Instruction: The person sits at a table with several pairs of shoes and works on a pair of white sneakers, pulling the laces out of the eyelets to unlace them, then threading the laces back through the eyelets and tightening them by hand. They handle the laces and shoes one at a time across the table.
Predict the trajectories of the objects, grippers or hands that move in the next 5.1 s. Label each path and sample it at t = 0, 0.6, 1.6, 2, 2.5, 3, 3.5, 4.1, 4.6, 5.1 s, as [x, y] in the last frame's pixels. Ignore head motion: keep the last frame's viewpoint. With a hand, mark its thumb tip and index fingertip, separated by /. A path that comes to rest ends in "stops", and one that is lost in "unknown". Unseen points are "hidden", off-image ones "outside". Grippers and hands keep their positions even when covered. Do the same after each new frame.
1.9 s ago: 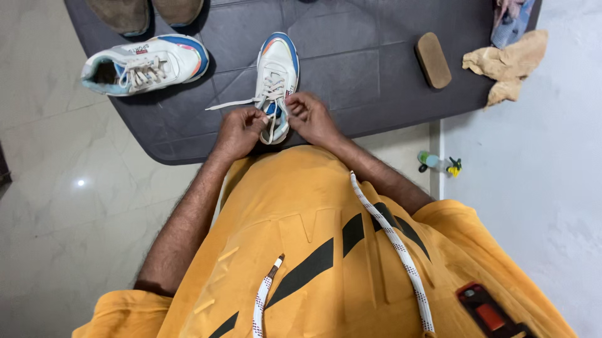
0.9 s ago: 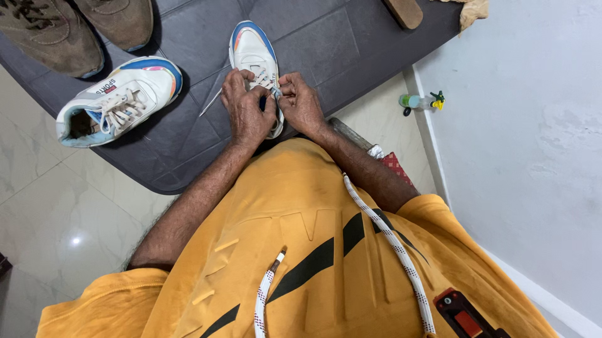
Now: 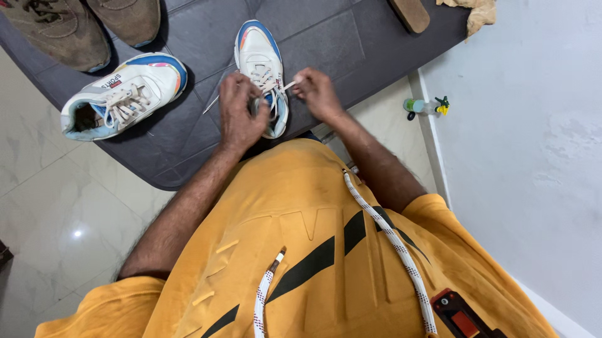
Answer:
white sneaker with blue toe trim: [262, 75] [256, 82] [250, 81] [253, 81] [264, 79] stops
left hand: [260, 103]/[256, 93] [240, 102]/[236, 96] [188, 35]/[156, 18] [253, 96]/[244, 91] [262, 80]/[257, 74] [275, 55]/[281, 32] [272, 83]/[281, 78] [239, 81]/[239, 77] [250, 100]/[250, 87] [250, 89]/[249, 81]
right hand: [297, 77]/[297, 84] [324, 68]/[323, 64] [288, 18]/[287, 20] [279, 85]/[278, 85] [277, 82]/[277, 79] [268, 82]/[263, 81] [274, 90]/[270, 76] [287, 76]/[288, 70] [298, 89]/[293, 65] [299, 88]/[295, 80]

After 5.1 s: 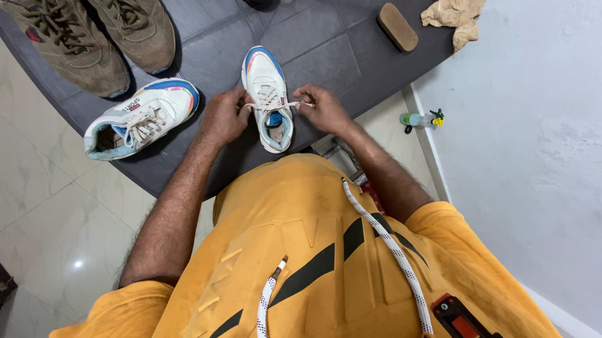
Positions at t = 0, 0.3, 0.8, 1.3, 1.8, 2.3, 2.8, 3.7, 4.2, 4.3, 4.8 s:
left hand: [250, 108]/[249, 100] [277, 102]/[274, 94] [263, 96]/[265, 87] [252, 105]/[251, 100] [266, 104]/[267, 100] [266, 105]/[266, 100] [267, 104]/[264, 101] [275, 101]/[274, 100] [268, 103]/[263, 97] [267, 104]/[265, 100] [269, 110]/[269, 107]
right hand: [296, 105]/[292, 97] [280, 82]/[274, 78] [274, 100]/[272, 102] [269, 107]/[267, 110] [272, 105]/[270, 106] [276, 104]/[273, 105] [277, 101]/[273, 100] [278, 103]/[274, 102] [276, 101]/[270, 99] [276, 105]/[272, 100] [279, 109]/[275, 105]

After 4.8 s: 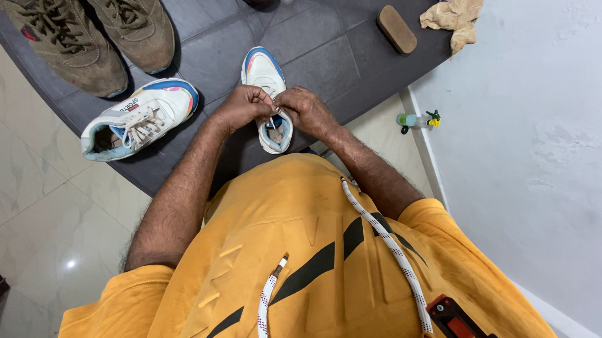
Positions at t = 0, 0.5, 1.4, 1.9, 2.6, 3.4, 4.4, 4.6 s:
white sneaker with blue toe trim: [266, 97] [266, 95] [268, 97] [268, 98] [261, 92] [336, 33] outside outside
white sneaker with blue toe trim: [139, 119] [139, 119] [139, 119] [139, 119] [139, 119] [139, 119] [115, 93] [125, 88]
left hand: [270, 109]/[270, 107] [273, 103]/[273, 97] [255, 104]/[256, 102] [247, 114]/[234, 98] [256, 126]/[248, 125] [274, 137]/[264, 135] [73, 73]/[84, 100] [46, 63]/[88, 80]
right hand: [280, 108]/[276, 104] [280, 107]/[282, 102] [292, 110]/[297, 108] [305, 97]/[311, 95] [284, 118]/[290, 115] [361, 42]/[366, 46] [311, 130]/[319, 104] [308, 139]/[315, 114]

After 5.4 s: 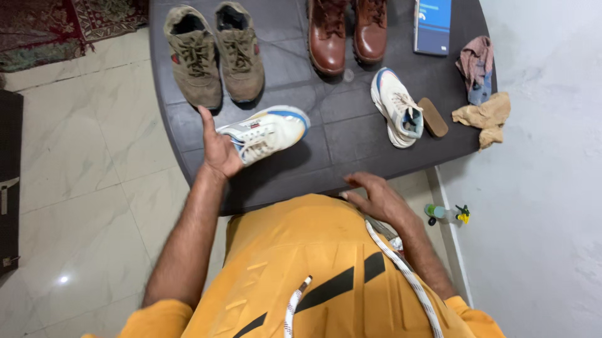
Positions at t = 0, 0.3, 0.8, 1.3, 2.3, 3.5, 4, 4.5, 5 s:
white sneaker with blue toe trim: [262, 135] [328, 125] [391, 113] [386, 108] [385, 117] [323, 124] [323, 119] [309, 119] [306, 121]
left hand: [196, 109]/[262, 119] [238, 124]/[315, 110] [311, 120]/[368, 105] [333, 125]/[352, 109] [302, 134]/[347, 115] [277, 145]/[307, 117] [233, 134]/[309, 112] [245, 146]/[300, 117] [259, 147]/[297, 116]
right hand: [343, 198]/[346, 181] [348, 175]/[347, 157] [388, 156]/[393, 148] [401, 146]/[402, 128] [400, 143]/[404, 136] [362, 160]/[356, 152] [325, 157]/[328, 151] [318, 158]/[325, 156] [320, 160]/[325, 156]

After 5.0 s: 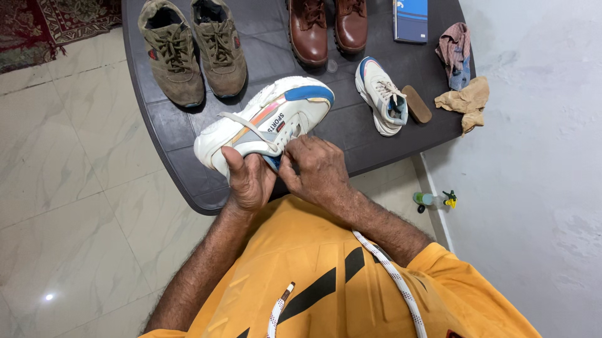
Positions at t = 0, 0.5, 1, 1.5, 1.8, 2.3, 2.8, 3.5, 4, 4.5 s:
white sneaker with blue toe trim: [266, 123] [277, 128] [278, 130] [293, 134] [293, 142] [319, 142] [316, 137] [322, 144] [315, 137] [320, 147]
left hand: [220, 153]/[263, 117] [217, 141]/[278, 118] [223, 140]/[281, 119] [232, 140]/[290, 124] [242, 143]/[295, 126] [272, 150]/[318, 135] [249, 146]/[311, 130] [259, 135]/[319, 132] [291, 128]/[306, 126] [293, 136]/[310, 135]
right hand: [287, 159]/[292, 154] [308, 126]/[307, 130] [309, 135]/[306, 135] [293, 171]/[301, 163] [325, 135]/[324, 141] [321, 131]/[322, 135] [332, 165]/[321, 156] [319, 160]/[320, 154] [322, 174]/[320, 166] [324, 143]/[327, 137]

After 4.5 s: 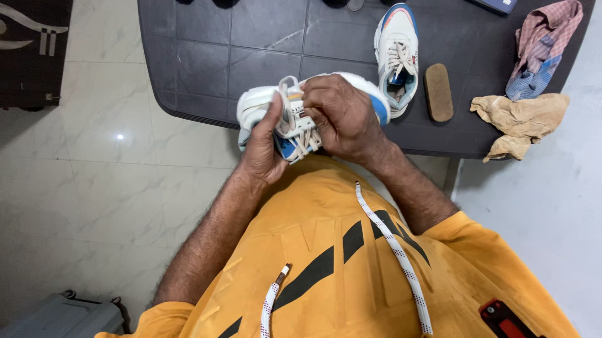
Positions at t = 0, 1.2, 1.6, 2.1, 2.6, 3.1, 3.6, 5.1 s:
white sneaker with blue toe trim: [303, 115] [268, 78] [229, 62] [210, 66] [191, 57] [167, 32] [166, 43] [184, 49]
left hand: [271, 93]/[302, 93] [156, 103]/[251, 68] [108, 105]/[237, 62] [77, 108]/[219, 62] [56, 113]/[210, 57] outside/[163, 35] outside/[170, 30] [8, 100]/[193, 38]
right hand: [305, 113]/[311, 106] [272, 132]/[281, 127] [255, 137]/[266, 119] [228, 130]/[235, 123] [222, 143]/[235, 127] [252, 133]/[260, 131] [262, 129]/[276, 116] [212, 133]/[231, 121]

